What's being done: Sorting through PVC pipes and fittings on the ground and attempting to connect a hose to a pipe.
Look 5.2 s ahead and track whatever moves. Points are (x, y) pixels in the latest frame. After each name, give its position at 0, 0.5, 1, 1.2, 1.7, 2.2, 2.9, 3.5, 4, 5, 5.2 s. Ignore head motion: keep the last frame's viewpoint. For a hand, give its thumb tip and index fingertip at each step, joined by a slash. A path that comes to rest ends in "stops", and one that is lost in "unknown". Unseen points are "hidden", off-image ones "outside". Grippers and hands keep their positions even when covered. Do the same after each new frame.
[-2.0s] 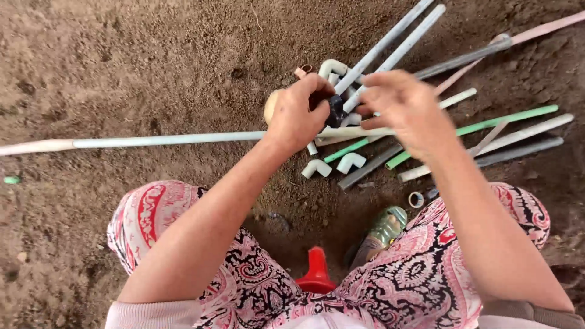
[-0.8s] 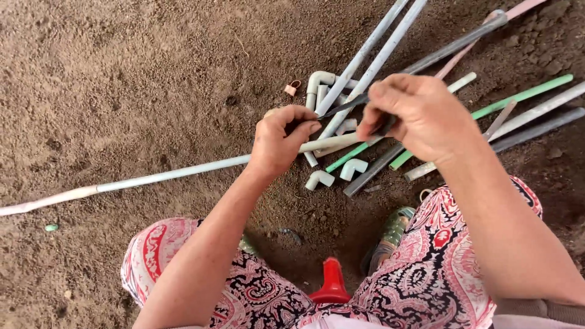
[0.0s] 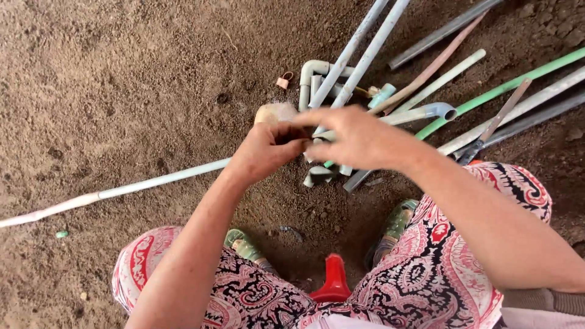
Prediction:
black rubber strip: (306, 133) (304, 121) (304, 99) (302, 92) (296, 105) (302, 104) (298, 102) (293, 103) (296, 113) (299, 117) (310, 126)
left hand: (306, 148)/(309, 142) (296, 129)/(290, 116) (265, 103)/(261, 99) (284, 115)/(282, 113) (290, 107)/(295, 109) (281, 104)/(293, 96) (290, 109)/(282, 88) (304, 114)/(283, 89) (307, 124)/(284, 90) (309, 132)/(290, 87) (308, 135)/(297, 87)
right hand: (310, 149)/(292, 121) (321, 124)/(310, 118) (320, 108)/(314, 106) (319, 98)/(315, 95) (310, 110)/(303, 109) (319, 109)/(310, 109) (315, 111)/(313, 111) (316, 110)/(307, 107) (318, 113)/(315, 114) (322, 116)/(310, 118) (323, 120)/(312, 120)

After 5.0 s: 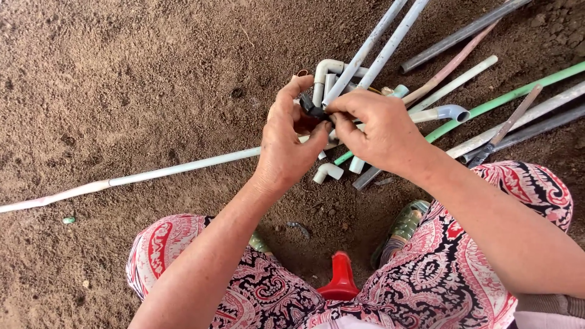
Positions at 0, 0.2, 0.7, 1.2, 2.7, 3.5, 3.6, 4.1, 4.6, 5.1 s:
black rubber strip: (315, 110) (326, 119) (333, 111) (330, 117) (335, 109) (330, 100) (327, 109) (329, 89) (327, 93) (337, 109)
left hand: (324, 125)/(307, 79) (323, 128)/(314, 79) (324, 125)/(318, 107) (326, 113)/(330, 117) (322, 100)/(331, 110) (314, 86)/(321, 92) (311, 88)/(321, 94) (318, 78)/(325, 79) (283, 72)/(286, 73) (338, 105)/(335, 106)
right hand: (338, 110)/(326, 111) (339, 114)/(328, 113) (347, 110)/(338, 112) (346, 113)/(324, 89) (341, 102)/(334, 104) (329, 103)/(327, 99) (334, 105)/(329, 102) (342, 100)/(336, 94) (345, 105)/(337, 100) (338, 108)/(335, 102)

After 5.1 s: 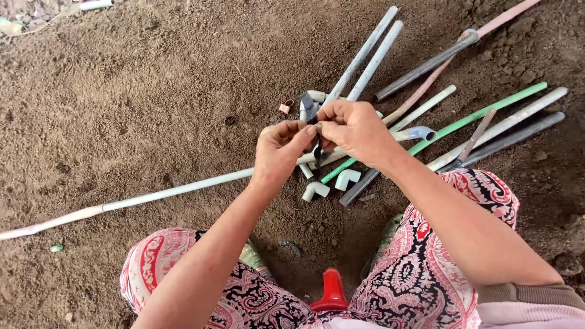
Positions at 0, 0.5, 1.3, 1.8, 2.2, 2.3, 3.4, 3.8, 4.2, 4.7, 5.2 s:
black rubber strip: (316, 130) (315, 132) (317, 133) (311, 118) (304, 122) (304, 122) (306, 124) (310, 127) (308, 125) (310, 127) (315, 130)
left hand: (317, 127)/(314, 128) (313, 127)/(315, 133) (316, 122)/(317, 130) (311, 117)/(312, 123) (298, 112)/(300, 118) (296, 111)/(297, 117) (293, 106)/(295, 110) (302, 120)/(299, 110) (301, 121)/(298, 107) (304, 127)/(299, 113) (306, 130)/(302, 105)
right hand: (317, 129)/(314, 124) (320, 128)/(315, 130) (323, 130)/(318, 124) (321, 129)/(316, 122) (319, 130)/(312, 120) (315, 130)/(312, 120) (320, 140)/(307, 135) (320, 141)/(307, 138) (319, 136)/(305, 132) (314, 120)/(313, 118) (320, 126)/(317, 127)

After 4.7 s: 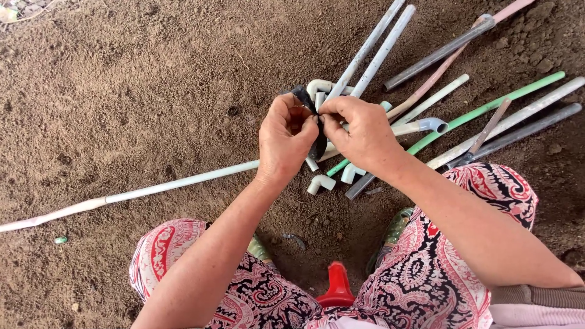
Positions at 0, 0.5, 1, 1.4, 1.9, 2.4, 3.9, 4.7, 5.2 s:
black rubber strip: (317, 120) (323, 123) (323, 118) (326, 119) (324, 113) (318, 102) (326, 117) stops
left hand: (311, 120)/(306, 105) (313, 124)/(310, 97) (322, 115)/(320, 120) (322, 114)/(325, 124) (314, 104)/(318, 111) (318, 106)/(320, 109) (317, 107)/(319, 111) (323, 111)/(323, 113) (322, 110)/(324, 114)
right hand: (322, 112)/(320, 111) (328, 119)/(325, 120) (326, 117)/(325, 116) (329, 117)/(326, 116) (334, 103)/(330, 103) (331, 111)/(326, 110) (330, 115)/(324, 112) (331, 118)/(329, 115) (324, 115)/(321, 111)

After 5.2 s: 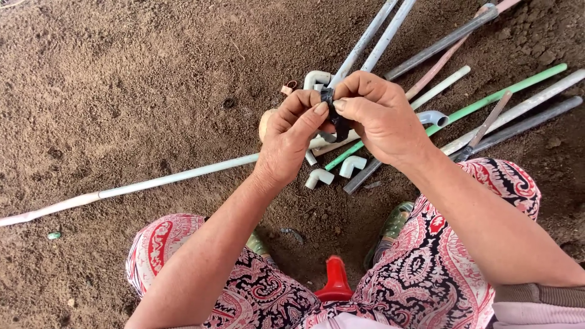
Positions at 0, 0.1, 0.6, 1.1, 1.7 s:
black rubber strip: (333, 111) (331, 112) (317, 112) (318, 130) (311, 126)
left hand: (324, 104)/(326, 108) (323, 103)/(326, 109) (304, 97)/(309, 105) (317, 105)/(324, 113) (315, 108)/(319, 112)
right hand: (326, 110)/(323, 105) (329, 115)/(324, 111) (341, 101)/(335, 99) (337, 101)/(324, 95) (338, 115)/(311, 83)

